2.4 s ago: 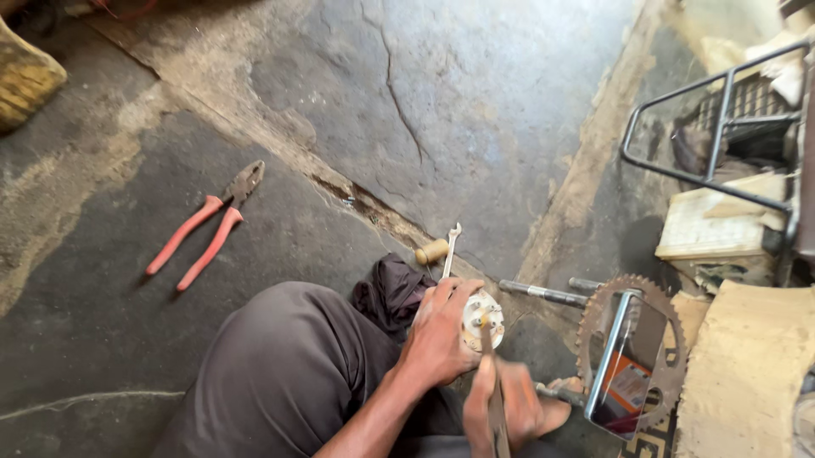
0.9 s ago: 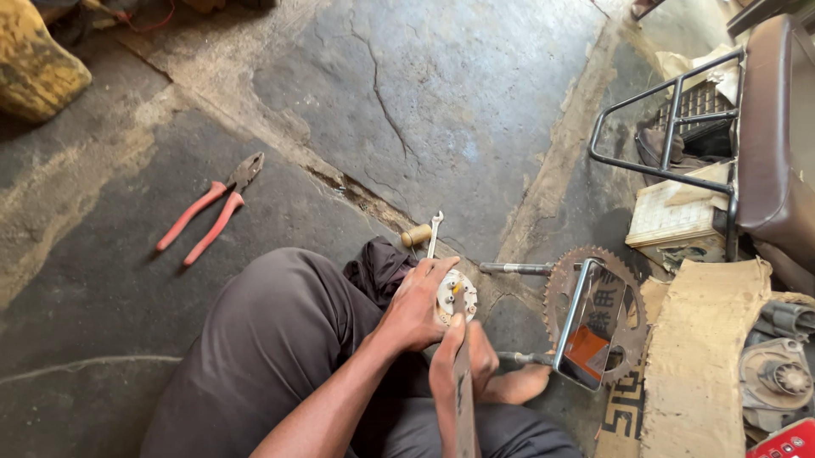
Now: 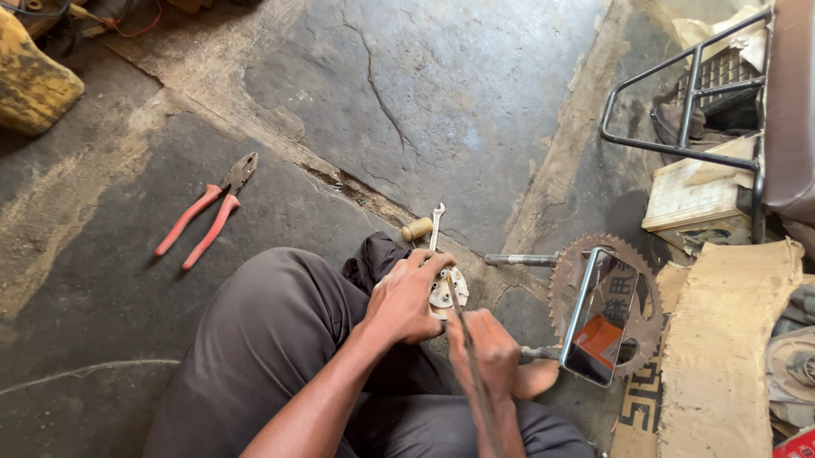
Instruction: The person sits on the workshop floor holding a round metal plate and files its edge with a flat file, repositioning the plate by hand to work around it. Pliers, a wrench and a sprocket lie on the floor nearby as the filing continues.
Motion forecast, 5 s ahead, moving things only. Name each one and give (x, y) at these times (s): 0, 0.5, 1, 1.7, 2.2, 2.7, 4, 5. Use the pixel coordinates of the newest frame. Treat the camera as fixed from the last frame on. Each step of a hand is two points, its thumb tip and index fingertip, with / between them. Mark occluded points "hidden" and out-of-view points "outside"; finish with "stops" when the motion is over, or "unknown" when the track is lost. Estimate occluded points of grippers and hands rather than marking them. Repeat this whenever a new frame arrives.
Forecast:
round white metal plate: (444, 290) (449, 294) (446, 295) (429, 313) (425, 308) (429, 317) (436, 310) (433, 311)
flat file with yellow tip: (474, 366) (448, 384) (469, 376) (458, 378) (448, 373) (478, 380) (452, 367) (446, 371)
left hand: (445, 317)/(450, 261) (425, 316)/(467, 273) (419, 322)/(467, 279) (393, 342)/(457, 298) (394, 341)/(456, 293) (395, 350)/(453, 292) (408, 344)/(457, 285) (403, 341)/(456, 288)
right hand: (455, 316)/(462, 327) (445, 324)/(455, 341) (456, 329)/(459, 352) (452, 353)/(441, 371) (435, 354)/(440, 355) (466, 374)/(473, 382) (441, 372)/(453, 373) (444, 365)/(447, 375)

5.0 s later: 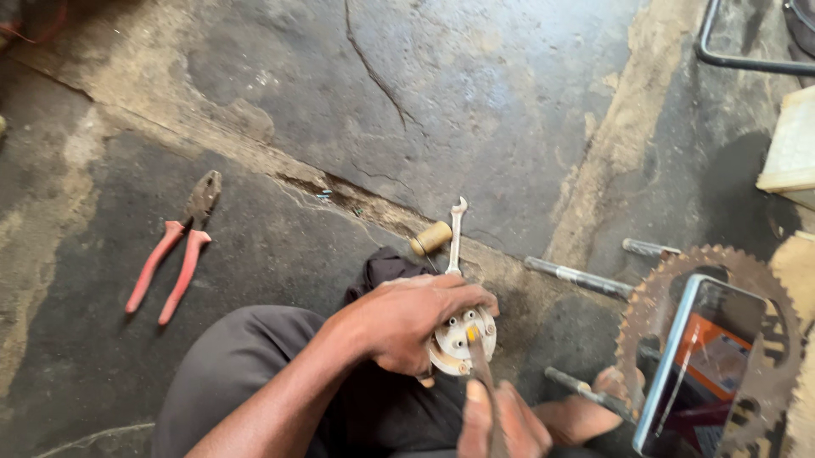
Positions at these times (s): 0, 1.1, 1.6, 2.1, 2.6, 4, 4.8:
round white metal plate: (462, 340) (473, 344) (484, 333) (491, 333) (491, 323) (485, 316) (495, 310)
flat file with yellow tip: (488, 394) (525, 410) (493, 391) (506, 393) (507, 397) (538, 396) (538, 393)
left hand: (428, 380)/(491, 308) (444, 397)/(496, 308) (472, 370)/(493, 287) (473, 366)/(511, 288) (459, 363)/(511, 289) (451, 359)/(510, 289) (508, 329)/(475, 272)
right hand: (484, 389)/(489, 398) (554, 391)/(554, 405) (488, 381)/(490, 405) (492, 379)/(505, 392) (495, 385)/(500, 384) (529, 388)/(527, 388) (527, 368)/(521, 369)

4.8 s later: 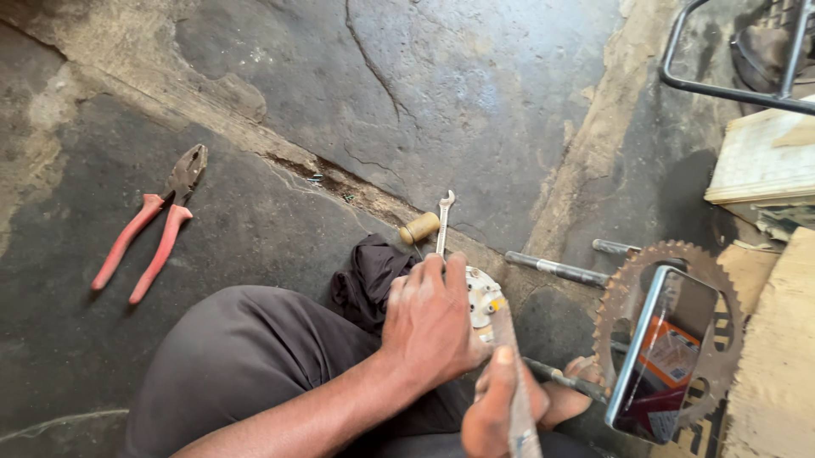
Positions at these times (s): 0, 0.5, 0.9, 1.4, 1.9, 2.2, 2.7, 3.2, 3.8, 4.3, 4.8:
round white metal plate: (476, 302) (466, 308) (474, 323) (478, 314) (475, 331) (476, 336) (479, 323) (484, 308) (472, 304) (472, 313) (469, 324)
flat file with yellow tip: (513, 382) (512, 392) (487, 391) (501, 381) (511, 394) (566, 403) (533, 404) (530, 396) (498, 390) stops
left hand: (488, 320)/(459, 264) (484, 352)/(454, 262) (480, 346)/(462, 269) (484, 339)/(469, 265) (466, 380)/(475, 284) (463, 389)/(477, 287) (468, 369)/(480, 277) (486, 351)/(486, 264) (484, 329)/(460, 259) (486, 337)/(456, 269) (485, 350)/(450, 277)
right hand: (504, 358)/(497, 359) (520, 384)/(510, 402) (500, 395)/(499, 408) (493, 379)/(494, 384) (518, 395)/(515, 392) (512, 407)/(510, 392) (489, 406)/(511, 368) (526, 369)/(542, 341) (489, 338)/(500, 332) (495, 353)/(501, 348) (492, 364)/(499, 362)

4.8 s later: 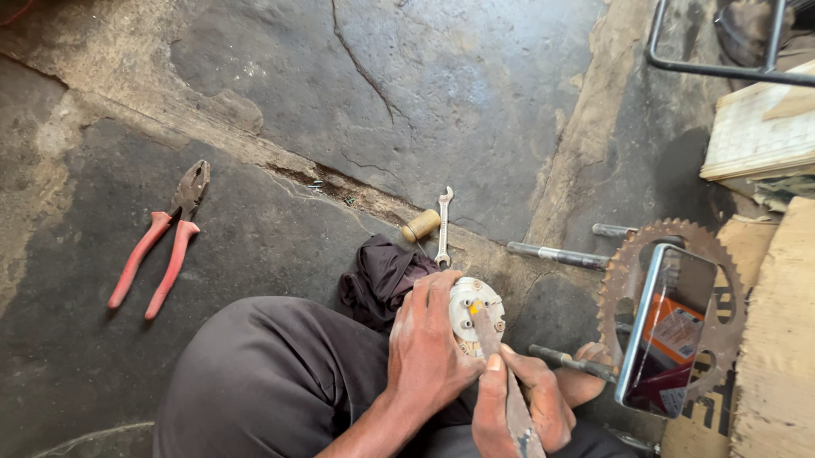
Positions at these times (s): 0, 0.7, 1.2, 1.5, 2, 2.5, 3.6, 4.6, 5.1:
round white metal plate: (475, 317) (488, 324) (485, 315) (486, 316) (486, 319) (482, 320) (474, 324) (496, 302) (493, 316)
flat file with yellow tip: (507, 382) (503, 393) (507, 375) (504, 379) (505, 381) (504, 377) (510, 381) (573, 361) (515, 384)
left hand: (492, 341)/(453, 272) (493, 343)/(466, 278) (495, 330)/(460, 272) (501, 333)/(463, 272) (499, 338)/(463, 273) (496, 343)/(457, 276) (493, 350)/(449, 279) (508, 343)/(480, 260) (509, 339)/(474, 271)
right hand: (500, 355)/(507, 352) (488, 374)/(501, 369) (497, 363)/(511, 360) (499, 362)/(511, 358) (502, 364)/(513, 358) (498, 361)/(510, 353) (502, 388)/(518, 383) (565, 352)/(577, 341) (506, 366)/(519, 353)

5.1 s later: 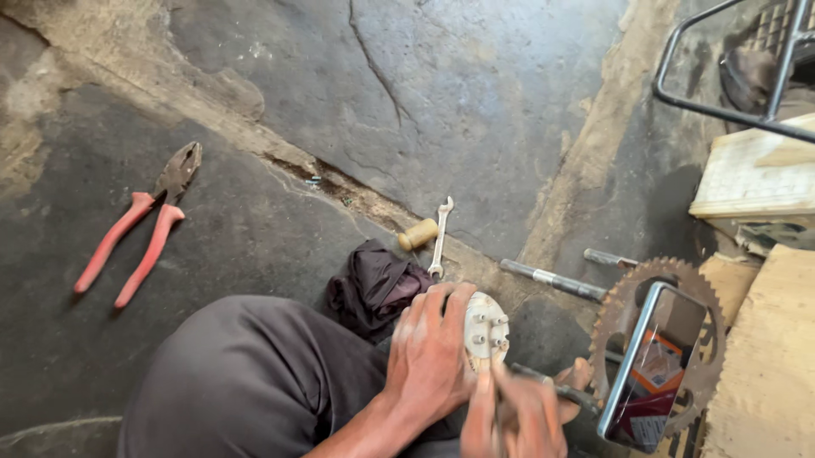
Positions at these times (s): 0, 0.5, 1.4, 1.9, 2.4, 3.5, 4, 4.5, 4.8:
round white metal plate: (483, 332) (476, 327) (489, 357) (484, 348) (485, 334) (479, 316) (481, 318) (477, 306) (491, 313)
flat file with yellow tip: (495, 401) (544, 390) (542, 409) (528, 389) (530, 388) (495, 397) (495, 393) (502, 392) (514, 400)
left hand: (495, 357)/(468, 285) (487, 364)/(456, 279) (504, 395)/(461, 311) (501, 382)/(456, 293) (506, 371)/(478, 281) (487, 325)/(459, 271) (485, 332)/(458, 272) (489, 335)/(460, 263) (505, 359)/(471, 257)
right hand: (488, 381)/(502, 370) (552, 419)/(564, 402) (554, 418)/(562, 405) (541, 401)/(552, 385) (520, 359)/(529, 341) (490, 353)/(502, 341) (490, 352)/(502, 341) (495, 361)/(510, 347) (508, 375)/(527, 359)

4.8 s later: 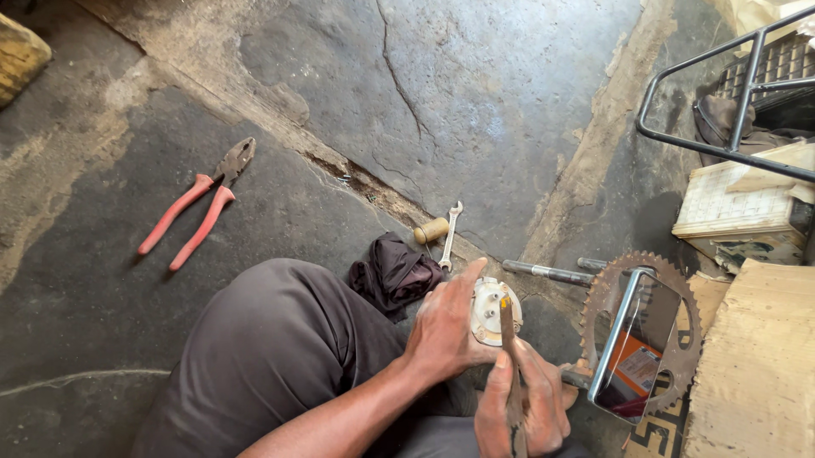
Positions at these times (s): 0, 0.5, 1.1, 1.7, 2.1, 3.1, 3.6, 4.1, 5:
round white metal plate: (493, 310) (499, 317) (491, 313) (475, 307) (464, 336) (459, 304) (460, 289) (476, 296) (460, 314)
flat file with yellow tip: (513, 379) (492, 399) (552, 386) (549, 400) (516, 407) (471, 359) (480, 374) outside (598, 245)
left hand: (505, 353)/(477, 259) (491, 334)/(478, 267) (501, 350)/(476, 264) (481, 348)/(460, 257) (453, 377)/(453, 290) (454, 325)/(479, 266) (468, 274)/(472, 237) (454, 321)/(480, 264) (431, 358)/(482, 283)
right hand: (508, 358)/(525, 343) (485, 354)/(495, 335) (534, 362)/(543, 347) (539, 384)/(541, 369) (537, 417)/(542, 399) (484, 333)/(493, 315) (527, 329)/(540, 309) (519, 426)/(533, 407) (515, 303)/(515, 303)

